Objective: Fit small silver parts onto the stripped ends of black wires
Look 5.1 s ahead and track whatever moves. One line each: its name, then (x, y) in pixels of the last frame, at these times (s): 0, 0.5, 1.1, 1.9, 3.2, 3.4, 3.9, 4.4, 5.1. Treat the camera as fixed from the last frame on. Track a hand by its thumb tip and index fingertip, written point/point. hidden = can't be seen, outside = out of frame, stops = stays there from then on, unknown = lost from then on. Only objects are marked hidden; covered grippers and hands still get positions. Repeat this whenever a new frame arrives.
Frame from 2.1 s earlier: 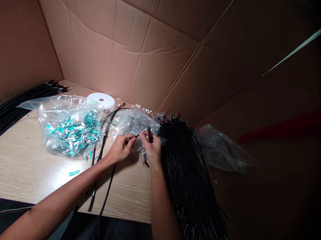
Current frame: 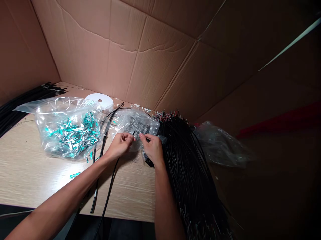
black wire: (112, 180) (122, 177) (108, 176) (107, 177) (105, 175) (105, 176) (106, 178) (107, 181) (109, 181)

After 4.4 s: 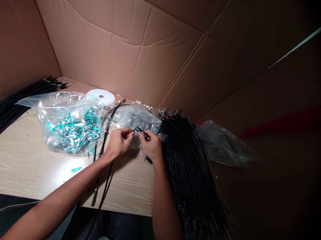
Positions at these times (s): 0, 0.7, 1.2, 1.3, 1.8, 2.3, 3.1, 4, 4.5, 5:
black wire: (108, 176) (110, 177) (110, 177) (110, 176) (111, 176) (111, 177) (109, 177) (107, 170) (107, 170) (104, 176)
small black snips: (144, 135) (145, 134) (144, 135) (144, 135) (147, 133) (146, 133) (146, 134) (151, 129) (155, 131) (153, 131)
left hand: (136, 134)/(135, 137) (138, 130)/(135, 135) (137, 131)/(132, 136) (136, 132)/(132, 136) (136, 133)/(134, 138) (136, 134)/(134, 140) (134, 134)/(136, 132) (140, 131)/(140, 136) (144, 137)/(141, 143) (139, 139)/(138, 143)
right hand: (139, 132)/(142, 139) (138, 132)/(141, 139) (138, 132)/(142, 141) (139, 132)/(142, 141) (145, 129)/(144, 140) (143, 129)/(142, 140) (141, 130)/(142, 141) (153, 126)/(144, 131) (144, 131)/(143, 133) (141, 130)/(145, 134)

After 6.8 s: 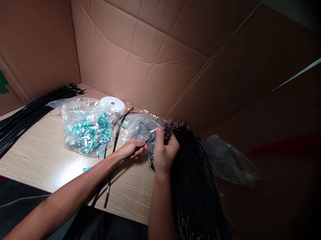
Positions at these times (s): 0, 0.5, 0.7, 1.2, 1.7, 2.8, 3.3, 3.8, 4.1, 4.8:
small black snips: hidden (138, 130) (162, 135) (163, 141) (163, 141) (163, 141) (158, 141) (161, 141) stops

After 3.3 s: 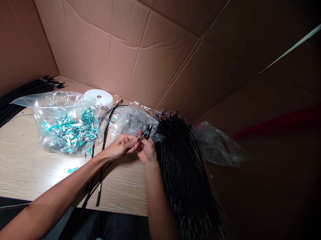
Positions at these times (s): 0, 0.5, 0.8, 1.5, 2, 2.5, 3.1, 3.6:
black wire: (104, 171) (99, 177) (99, 177) (98, 178) (98, 178) (102, 173) stops
small black snips: (148, 132) (151, 132) (153, 133) (151, 134) (147, 139) (150, 142) hidden hidden
left hand: (140, 139)/(131, 151) (137, 136)/(139, 128) (137, 138)/(141, 132) (136, 132)/(135, 139) (135, 133)/(133, 141) (136, 142)/(130, 145) (137, 134)/(132, 141) (131, 131)/(126, 133)
right hand: (137, 133)/(139, 135) (140, 130)/(140, 130) (141, 130)/(143, 131) (145, 130)/(139, 136) (139, 133)/(136, 138) (143, 139)/(139, 144) (138, 132)/(138, 140) (139, 130)/(135, 137)

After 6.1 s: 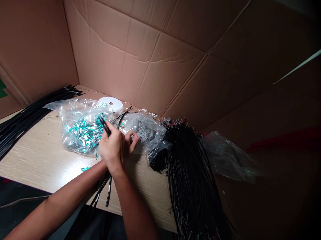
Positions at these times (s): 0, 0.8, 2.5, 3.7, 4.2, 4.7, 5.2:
black wire: hidden (112, 175) (138, 180) (137, 193) (134, 192) (135, 189) (138, 190)
small black snips: hidden (154, 138) (182, 150) hidden (171, 160) (167, 141) (210, 164)

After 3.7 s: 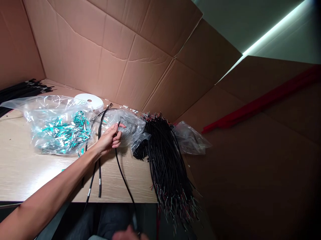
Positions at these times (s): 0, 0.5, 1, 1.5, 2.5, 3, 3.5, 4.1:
black wire: (123, 177) (121, 176) (122, 174) (124, 174) (123, 170) (116, 169) stops
small black snips: hidden (150, 144) (147, 130) (177, 143) (140, 131) (145, 132) (142, 133) (139, 134)
left hand: (120, 124)/(125, 127) (129, 134)/(132, 139) (131, 138)/(130, 144) (130, 137)/(133, 141) (130, 134)/(130, 140) stops

